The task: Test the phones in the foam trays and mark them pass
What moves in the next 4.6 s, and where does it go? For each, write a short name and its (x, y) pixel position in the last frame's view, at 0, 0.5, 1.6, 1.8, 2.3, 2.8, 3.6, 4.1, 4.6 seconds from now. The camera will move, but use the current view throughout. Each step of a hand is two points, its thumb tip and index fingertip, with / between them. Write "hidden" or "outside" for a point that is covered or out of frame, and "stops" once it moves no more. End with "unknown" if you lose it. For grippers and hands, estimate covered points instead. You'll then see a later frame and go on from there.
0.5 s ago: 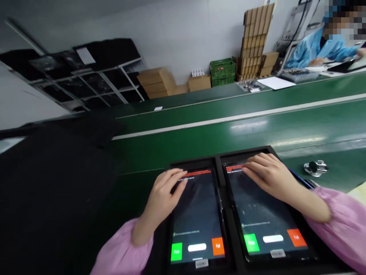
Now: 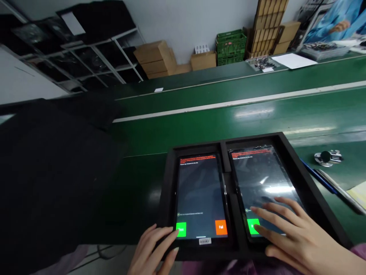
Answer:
black foam tray with two phones: (232, 195) (232, 195) (232, 195) (232, 195) (232, 195) (232, 195) (232, 195) (220, 139) (221, 122)
right hand: (267, 244)/(255, 230) (264, 187)/(256, 188) (241, 158)/(238, 161) (241, 158)/(237, 161) (291, 180)/(275, 172) (292, 161)/(275, 158) unknown

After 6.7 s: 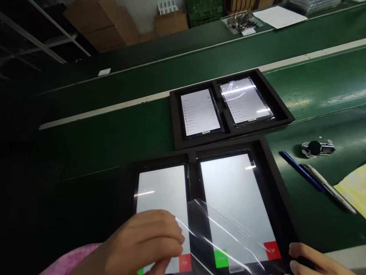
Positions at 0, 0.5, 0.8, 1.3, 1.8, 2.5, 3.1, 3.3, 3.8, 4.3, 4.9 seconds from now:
clear protective film with label: hidden hidden (226, 169) (224, 150) (224, 146) (225, 146) (227, 147) (221, 148) (223, 145) (226, 141) (235, 208)
clear protective film with label: (162, 206) (162, 206) (162, 206) (162, 206) (162, 206) (162, 206) (162, 206) (162, 206) (162, 178) (164, 173) (156, 171)

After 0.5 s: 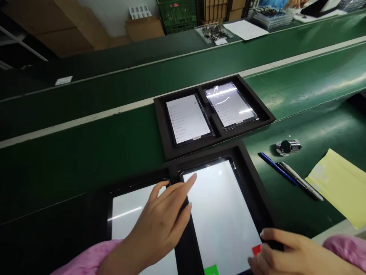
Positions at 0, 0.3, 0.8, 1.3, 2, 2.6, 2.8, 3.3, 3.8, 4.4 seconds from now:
black foam tray with two phones: (183, 229) (183, 229) (188, 221) (188, 231) stops
clear protective film with label: hidden (210, 180) (208, 158) (207, 153) (209, 153) (211, 155) (205, 156) (208, 152) (209, 149) (222, 217)
clear protective film with label: (137, 218) (137, 218) (137, 218) (137, 218) (137, 218) (137, 218) (137, 218) (145, 223) (142, 220) outside
left hand: (183, 197)/(198, 176) (138, 190)/(146, 174) (79, 219)/(92, 202) (156, 181)/(159, 177) outside outside unknown

